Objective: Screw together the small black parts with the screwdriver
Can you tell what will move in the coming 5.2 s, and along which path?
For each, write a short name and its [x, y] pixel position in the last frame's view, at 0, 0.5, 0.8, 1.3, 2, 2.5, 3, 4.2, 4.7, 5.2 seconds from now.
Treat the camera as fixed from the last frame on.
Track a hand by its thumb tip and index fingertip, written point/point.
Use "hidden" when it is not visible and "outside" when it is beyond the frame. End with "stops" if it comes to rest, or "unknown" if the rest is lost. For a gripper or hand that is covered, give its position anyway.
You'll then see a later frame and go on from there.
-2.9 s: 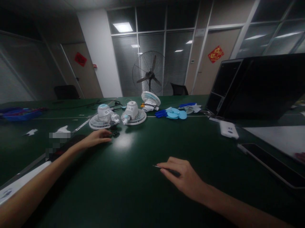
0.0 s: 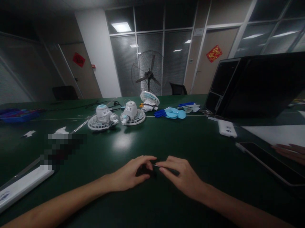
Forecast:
small screwdriver: [164, 168] [164, 169] [164, 170] [164, 169] [164, 170] [163, 169] [164, 173] [161, 173] [159, 175] [164, 169]
small black part: [152, 170] [115, 133] [110, 134] [111, 134] [112, 134] [121, 139] [147, 169] [148, 172] [148, 171] [139, 156]
left hand: [148, 179]/[157, 159] [113, 137]/[116, 128] [107, 138]/[107, 134] [109, 133]/[108, 133] [112, 133]/[110, 134] [121, 139]/[121, 139] [147, 174]/[150, 170] [149, 178]/[153, 165] [148, 178]/[154, 166] [134, 157]/[142, 147]
right hand: [161, 169]/[155, 166] [162, 171]/[155, 167] [162, 171]/[155, 168] [162, 171]/[155, 168] [162, 172]/[155, 168] [162, 171]/[155, 168] [162, 174]/[155, 172] [159, 176]/[150, 172] [158, 179]/[150, 173] [161, 171]/[154, 165]

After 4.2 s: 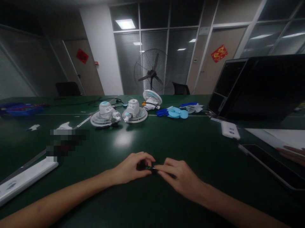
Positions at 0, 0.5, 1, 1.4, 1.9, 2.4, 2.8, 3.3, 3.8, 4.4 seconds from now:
small black part: [151, 169] [150, 169] [141, 153] [117, 132] [115, 132] [118, 131] [119, 132] [146, 159] [151, 169] [154, 168]
left hand: [151, 175]/[155, 163] [150, 175]/[157, 164] [137, 154]/[144, 145] [115, 134]/[117, 126] [113, 135]/[111, 134] [117, 131]/[116, 131] [118, 133]/[118, 129] [145, 162]/[147, 159] [152, 175]/[154, 170] [150, 173]/[155, 168]
right hand: [161, 174]/[153, 169] [160, 176]/[152, 170] [163, 169]/[156, 163] [164, 170]/[156, 163] [164, 170]/[156, 163] [163, 170]/[156, 164] [164, 170]/[156, 164] [163, 170]/[156, 165] [161, 175]/[153, 168] [163, 171]/[155, 165]

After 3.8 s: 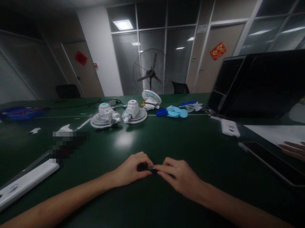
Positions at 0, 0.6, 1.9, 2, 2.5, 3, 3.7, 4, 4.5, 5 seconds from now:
small black part: [151, 169] [153, 168] [115, 132] [115, 132] [116, 132] [116, 132] [121, 136] stops
left hand: [151, 175]/[154, 170] [149, 173]/[155, 168] [111, 136]/[109, 135] [111, 135]/[110, 134] [116, 131]/[114, 131] [117, 134]/[116, 131] [116, 133]/[116, 133] [118, 133]/[118, 132] [121, 135]/[120, 135] [122, 138]/[121, 138]

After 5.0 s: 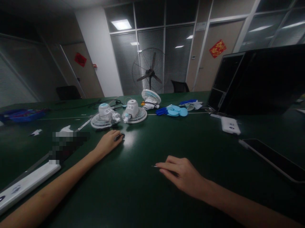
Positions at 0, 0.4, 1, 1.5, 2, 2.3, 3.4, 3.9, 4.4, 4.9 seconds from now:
small black part: [122, 136] [143, 155] [152, 167] [154, 168] [118, 131] [113, 129] [114, 130] [143, 153] [150, 166] [152, 169]
left hand: [123, 138]/[122, 137] [140, 156]/[141, 156] [151, 172]/[153, 166] [149, 176]/[156, 167] [117, 135]/[119, 129] [111, 134]/[110, 128] [112, 131]/[111, 129] [141, 155]/[143, 153] [151, 172]/[153, 167] [148, 174]/[154, 169]

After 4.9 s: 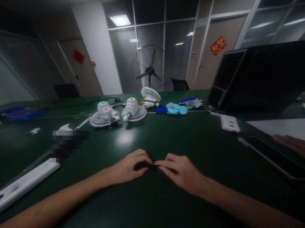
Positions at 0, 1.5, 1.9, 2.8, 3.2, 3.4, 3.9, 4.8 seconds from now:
small black part: [152, 167] [108, 128] [110, 128] [151, 167] [151, 167] [152, 169] [141, 149] [114, 132]
left hand: [148, 172]/[153, 167] [105, 129]/[104, 129] [110, 130]/[108, 129] [149, 170]/[152, 167] [151, 172]/[153, 169] [152, 174]/[154, 171] [136, 151]/[141, 149] [112, 134]/[113, 132]

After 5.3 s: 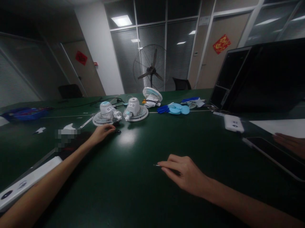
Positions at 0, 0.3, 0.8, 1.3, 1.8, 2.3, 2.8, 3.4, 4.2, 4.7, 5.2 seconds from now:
small black part: [118, 131] [119, 131] [149, 158] [154, 168] [150, 163] [114, 130] [113, 131] [113, 129] [125, 136] [152, 164] [155, 166]
left hand: [115, 130]/[115, 129] [117, 131]/[117, 130] [146, 160]/[149, 156] [154, 173]/[156, 168] [146, 165]/[151, 162] [113, 133]/[114, 129] [109, 131]/[108, 131] [111, 129]/[109, 129] [123, 138]/[124, 137] [150, 169]/[152, 163] [151, 172]/[154, 164]

